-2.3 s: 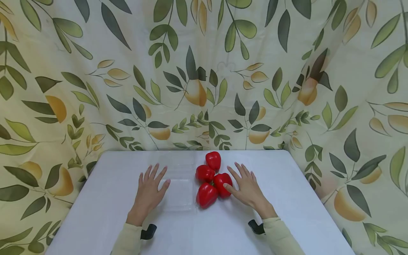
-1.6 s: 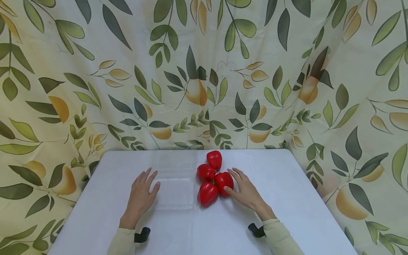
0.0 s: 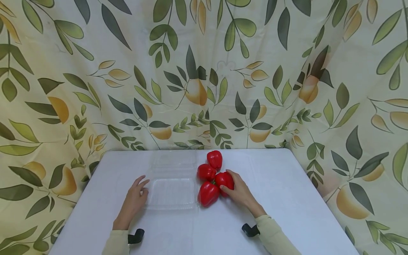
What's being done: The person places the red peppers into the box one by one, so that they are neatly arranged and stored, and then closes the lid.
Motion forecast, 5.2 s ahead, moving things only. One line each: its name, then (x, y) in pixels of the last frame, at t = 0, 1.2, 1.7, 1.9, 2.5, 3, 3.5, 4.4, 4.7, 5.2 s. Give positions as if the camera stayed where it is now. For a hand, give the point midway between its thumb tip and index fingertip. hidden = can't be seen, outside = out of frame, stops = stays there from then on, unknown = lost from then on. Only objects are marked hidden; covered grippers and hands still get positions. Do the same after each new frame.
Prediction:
red bell pepper: (224, 183) (232, 175) (228, 173) (226, 173) (214, 174) (204, 175) (196, 176) (181, 179) (175, 180) (167, 183)
right hand: (231, 179) (240, 172) (235, 170) (232, 169) (221, 171) (211, 173) (204, 174) (189, 176) (183, 176) (175, 179)

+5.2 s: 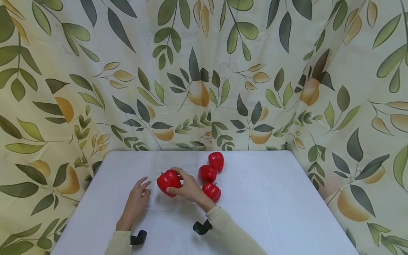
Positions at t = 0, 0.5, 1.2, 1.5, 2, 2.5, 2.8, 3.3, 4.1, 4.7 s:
right hand: (177, 179) (173, 178) (171, 179) (170, 179) (170, 179) (171, 178) (172, 177) (173, 170) (166, 161) (176, 168)

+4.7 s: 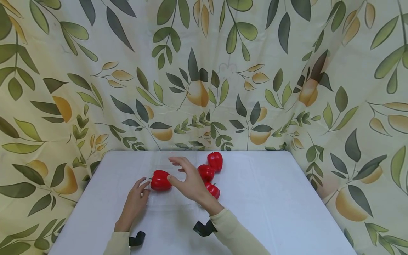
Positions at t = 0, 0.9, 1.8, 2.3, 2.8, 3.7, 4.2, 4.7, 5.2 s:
right hand: (175, 168) (196, 176) (215, 178) (220, 182) (222, 186) (219, 190) (220, 190) (224, 188) (225, 185)

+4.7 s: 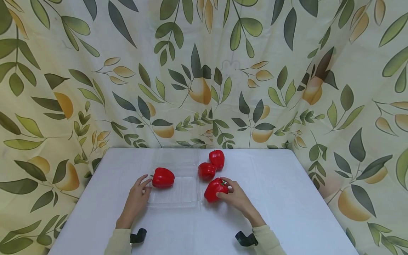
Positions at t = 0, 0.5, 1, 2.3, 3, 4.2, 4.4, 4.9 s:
red bell pepper: (215, 191) (217, 187) (215, 184) (201, 182) (194, 180) (188, 176) stops
right hand: (225, 186) (227, 183) (225, 181) (211, 180) (204, 177) (196, 172) (195, 170) (193, 171)

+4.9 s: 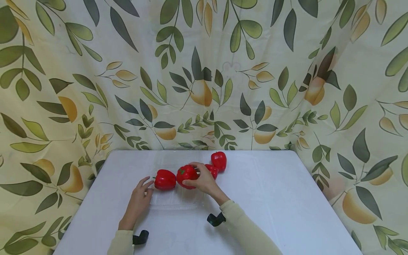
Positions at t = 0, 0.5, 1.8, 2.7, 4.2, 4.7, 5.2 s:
right hand: (194, 173) (193, 174) (191, 176) (198, 171) (219, 172) (218, 172) (223, 175)

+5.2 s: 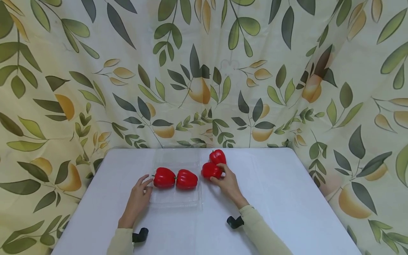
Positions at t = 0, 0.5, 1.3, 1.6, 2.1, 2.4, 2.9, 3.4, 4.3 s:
red bell pepper: (211, 171) (213, 176) (214, 179) (215, 179) (218, 177) (218, 175) (217, 172) (216, 171) (212, 172)

